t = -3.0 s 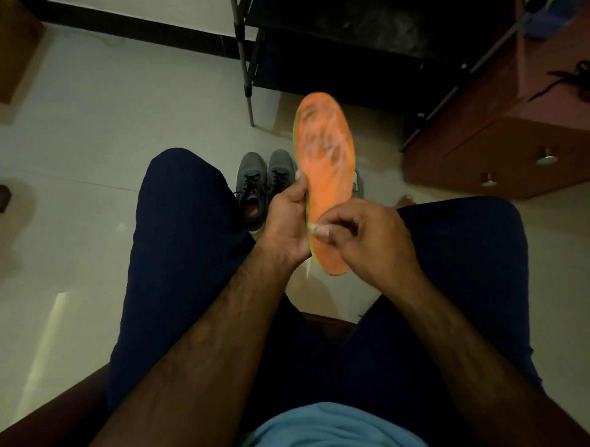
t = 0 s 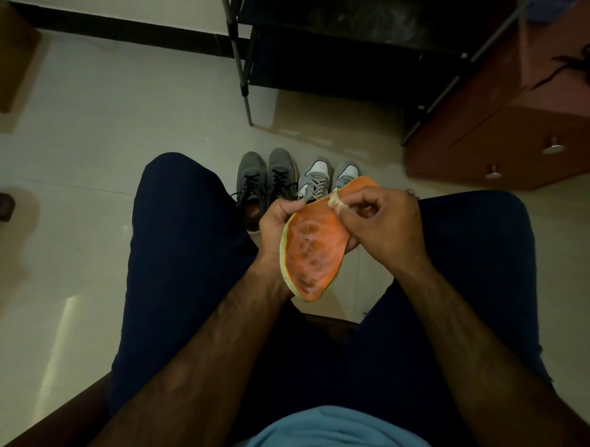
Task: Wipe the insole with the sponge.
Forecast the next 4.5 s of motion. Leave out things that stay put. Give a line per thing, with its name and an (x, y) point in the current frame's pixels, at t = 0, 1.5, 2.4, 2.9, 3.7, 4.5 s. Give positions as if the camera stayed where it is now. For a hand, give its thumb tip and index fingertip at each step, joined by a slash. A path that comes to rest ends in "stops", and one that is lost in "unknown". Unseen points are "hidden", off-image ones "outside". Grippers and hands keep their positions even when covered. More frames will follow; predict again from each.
orange insole: (325, 226) (323, 210) (321, 205) (336, 222) (332, 218) (333, 229)
small whitish sponge: (335, 200) (330, 221) (324, 215) (322, 203) (334, 215) (349, 190)
left hand: (315, 198)/(334, 210) (298, 208)/(339, 210) (294, 204)/(331, 202) (310, 215)/(352, 210) (308, 217)/(346, 214) (316, 216)/(354, 207)
right hand: (336, 205)/(335, 205) (334, 228)/(336, 224) (329, 220)/(331, 214) (329, 213)/(326, 206) (336, 220)/(338, 217) (355, 195)/(352, 189)

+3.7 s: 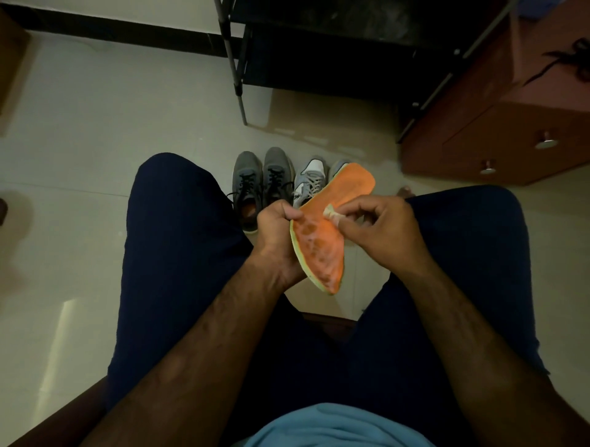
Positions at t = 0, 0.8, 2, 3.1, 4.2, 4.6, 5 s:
orange insole: (327, 216) (329, 227) (326, 200) (340, 203) stops
small whitish sponge: (330, 213) (344, 188) (335, 187) (318, 198) (314, 198) (328, 193) (332, 192)
left hand: (303, 216)/(341, 212) (311, 214)/(350, 204) (312, 191)/(343, 191) (317, 194)/(354, 202) (315, 204)/(350, 204) (318, 203)/(356, 203) (312, 201)/(350, 203)
right hand: (332, 218)/(334, 215) (351, 193)/(348, 187) (341, 193)/(339, 179) (331, 201)/(320, 194) (326, 204)/(318, 199) (339, 197)/(332, 191) (340, 197)/(336, 192)

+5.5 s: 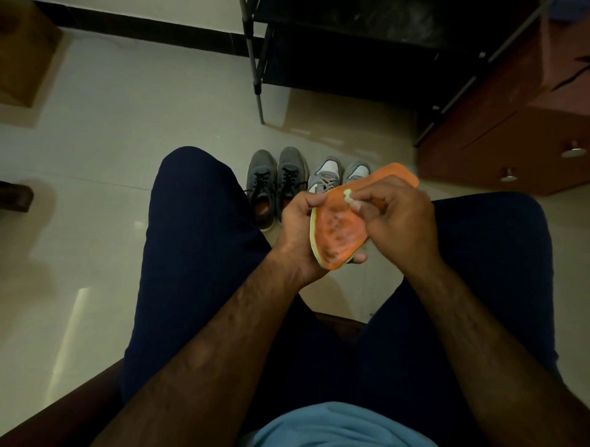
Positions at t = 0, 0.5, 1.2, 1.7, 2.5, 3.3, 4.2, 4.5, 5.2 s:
orange insole: (352, 208) (355, 209) (345, 205) (344, 206) (343, 195) stops
small whitish sponge: (348, 196) (357, 192) (334, 211) (350, 200) (357, 197) (336, 211) (344, 203) stops
left hand: (328, 197)/(364, 201) (328, 198)/(365, 201) (320, 199)/(356, 202) (320, 199)/(353, 201) (320, 197)/(350, 194) (318, 203)/(348, 200) (317, 202)/(350, 196) stops
right hand: (358, 201)/(353, 196) (363, 196)/(358, 190) (340, 216)/(338, 210) (353, 203)/(352, 198) (360, 200)/(359, 197) (338, 215)/(339, 212) (344, 204)/(348, 206) stops

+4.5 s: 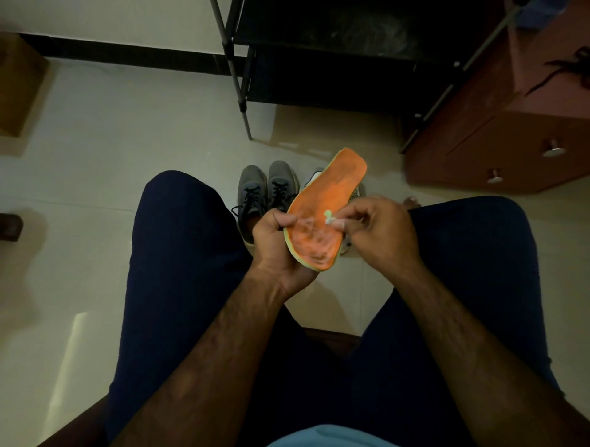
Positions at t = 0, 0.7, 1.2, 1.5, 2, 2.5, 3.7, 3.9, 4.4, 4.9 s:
orange insole: (324, 206) (324, 207) (328, 207) (329, 212) (323, 213) (335, 213) (339, 221) (335, 220) (338, 228) (319, 202)
small whitish sponge: (329, 218) (331, 217) (339, 208) (337, 208) (314, 229) (331, 203) (324, 224) (315, 222) (324, 220) (325, 185)
left hand: (300, 220)/(331, 210) (300, 220)/(332, 209) (301, 221)/(332, 209) (306, 226)/(333, 213) (304, 215)/(337, 213) (307, 205)/(343, 211) (314, 206)/(347, 214) (310, 206)/(344, 215) (316, 201)/(352, 216) (258, 177)/(309, 191)
right hand: (330, 217)/(334, 217) (332, 218)/(335, 216) (338, 209)/(342, 210) (337, 209)/(342, 208) (316, 234)/(317, 232) (330, 204)/(333, 202) (327, 222)/(325, 218) (319, 223)/(318, 222) (328, 224)/(331, 219) (322, 182)/(327, 184)

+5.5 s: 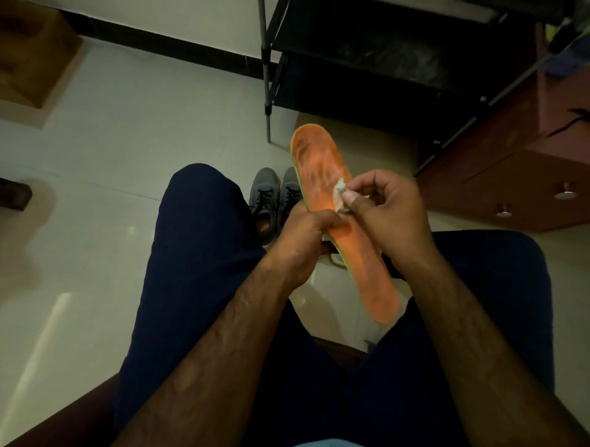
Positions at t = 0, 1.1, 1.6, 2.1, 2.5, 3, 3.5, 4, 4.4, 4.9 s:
orange insole: (344, 219) (344, 247) (344, 253) (347, 255) (344, 261) (344, 253) (344, 255) (348, 257) (349, 254) (344, 257)
small whitish sponge: (341, 195) (320, 209) (323, 220) (330, 206) (330, 216) (341, 207) (339, 217) (349, 206) (359, 201) (342, 224)
left hand: (343, 224)/(346, 202) (342, 242)/(358, 212) (342, 246)/(356, 216) (348, 240)/(361, 220) (348, 238)/(358, 225) (346, 243)/(357, 218) (341, 256)/(359, 221) (339, 259)/(358, 219) (340, 258)/(356, 220) (337, 259)/(353, 219)
right hand: (345, 194)/(347, 189) (322, 207)/(318, 204) (323, 218)/(321, 216) (324, 197)/(330, 200) (328, 205)/(332, 212) (335, 197)/(340, 204) (336, 208)/(339, 211) (347, 195)/(351, 196) (358, 192)/(361, 194) (341, 214)/(348, 213)

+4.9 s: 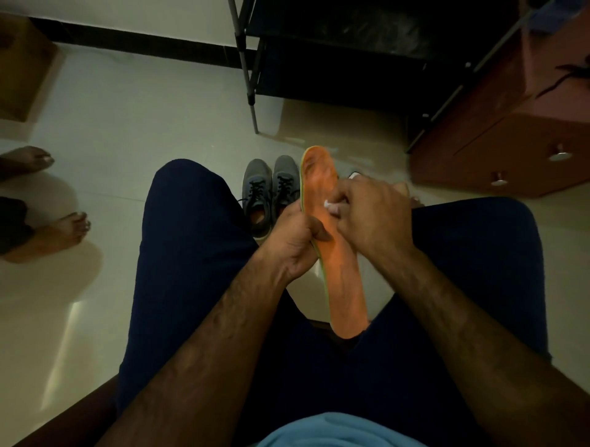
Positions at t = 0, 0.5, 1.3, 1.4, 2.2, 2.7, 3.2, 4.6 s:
orange insole: (334, 240) (339, 240) (334, 238) (341, 238) (327, 193) (349, 190) (355, 188) (343, 188)
small whitish sponge: (330, 206) (337, 191) (323, 205) (339, 184) (346, 184) (344, 174) (332, 192) (303, 216)
left hand: (326, 242)/(340, 201) (330, 240)/(344, 200) (327, 240)/(343, 201) (329, 239)/(343, 199) (268, 161)/(318, 168) (312, 185)/(335, 187) (315, 186)/(344, 194) (305, 196)/(339, 200)
right hand: (327, 197)/(335, 195) (335, 181)/(340, 182) (318, 194)/(326, 196) (334, 173)/(341, 177) (341, 184)/(339, 181) (349, 174)/(345, 171) (335, 191)/(330, 188) (317, 216)/(304, 216)

